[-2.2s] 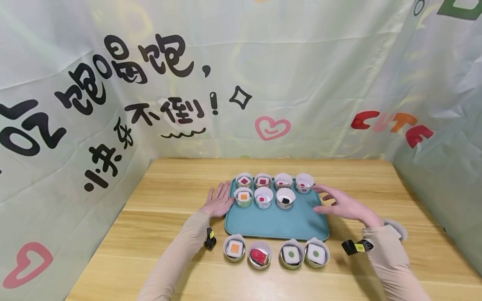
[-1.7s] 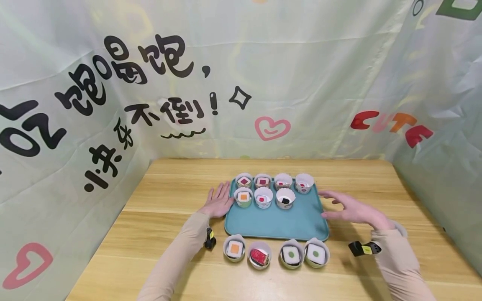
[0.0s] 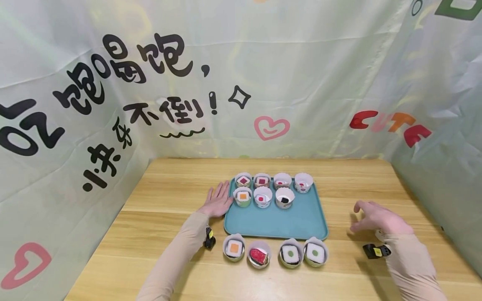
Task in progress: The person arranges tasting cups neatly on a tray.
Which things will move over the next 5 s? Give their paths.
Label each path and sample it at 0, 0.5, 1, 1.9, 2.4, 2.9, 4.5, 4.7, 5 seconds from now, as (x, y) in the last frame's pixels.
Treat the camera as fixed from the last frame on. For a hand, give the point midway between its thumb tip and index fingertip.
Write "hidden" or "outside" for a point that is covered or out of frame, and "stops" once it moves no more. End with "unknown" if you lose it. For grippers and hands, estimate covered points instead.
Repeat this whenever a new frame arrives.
tasting cup with cream-colored sushi piece: (386, 233) (386, 233) (387, 233) (388, 231) (387, 230) (382, 227) (355, 201) (347, 200) (338, 199)
right hand: (359, 223) (365, 225) (374, 229) (385, 232) (386, 232) (381, 228) (354, 200) (347, 199) (338, 199)

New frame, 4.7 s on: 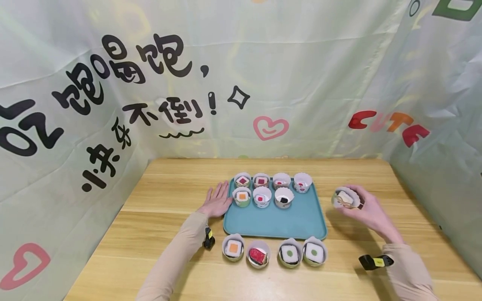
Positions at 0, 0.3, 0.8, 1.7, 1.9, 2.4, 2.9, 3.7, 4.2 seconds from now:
tasting cup with cream-colored sushi piece: (346, 200) (337, 199) (325, 198) (314, 200) (311, 200) (308, 200) stops
right hand: (346, 199) (337, 199) (325, 198) (314, 201) (313, 201) (310, 201) stops

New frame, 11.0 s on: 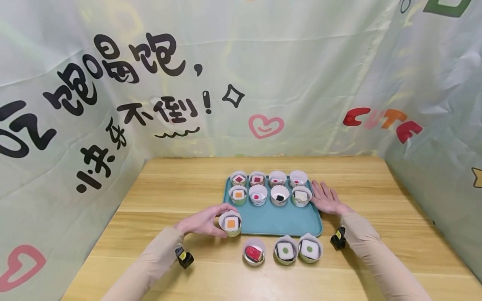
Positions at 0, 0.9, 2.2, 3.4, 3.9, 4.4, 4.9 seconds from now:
tasting cup with orange-square sushi: (230, 223) (235, 215) (236, 214) stops
left hand: (236, 227) (240, 219) (240, 217) (241, 214) (240, 214) (231, 206) (244, 225)

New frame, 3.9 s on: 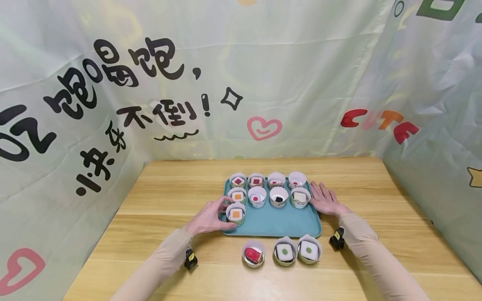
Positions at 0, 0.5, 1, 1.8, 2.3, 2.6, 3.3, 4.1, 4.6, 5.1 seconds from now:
tasting cup with red-topped sushi: (253, 254) (253, 254) (253, 254) (253, 254) (253, 254) (253, 254) (253, 254) (253, 238) (254, 229) (256, 219)
left hand: (239, 215) (230, 207) (244, 226) (255, 251) (261, 258) (262, 260) (261, 258) (261, 244) (263, 235) (266, 225)

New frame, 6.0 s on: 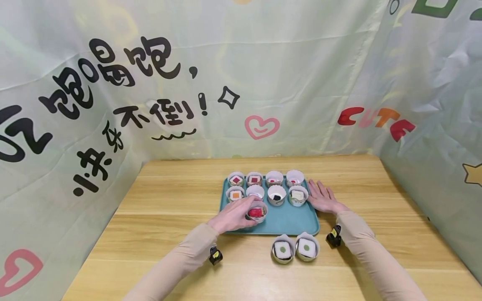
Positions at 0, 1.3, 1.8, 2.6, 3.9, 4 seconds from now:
left hand: (265, 215) (262, 213) (260, 209) (261, 207) (242, 188) (238, 186)

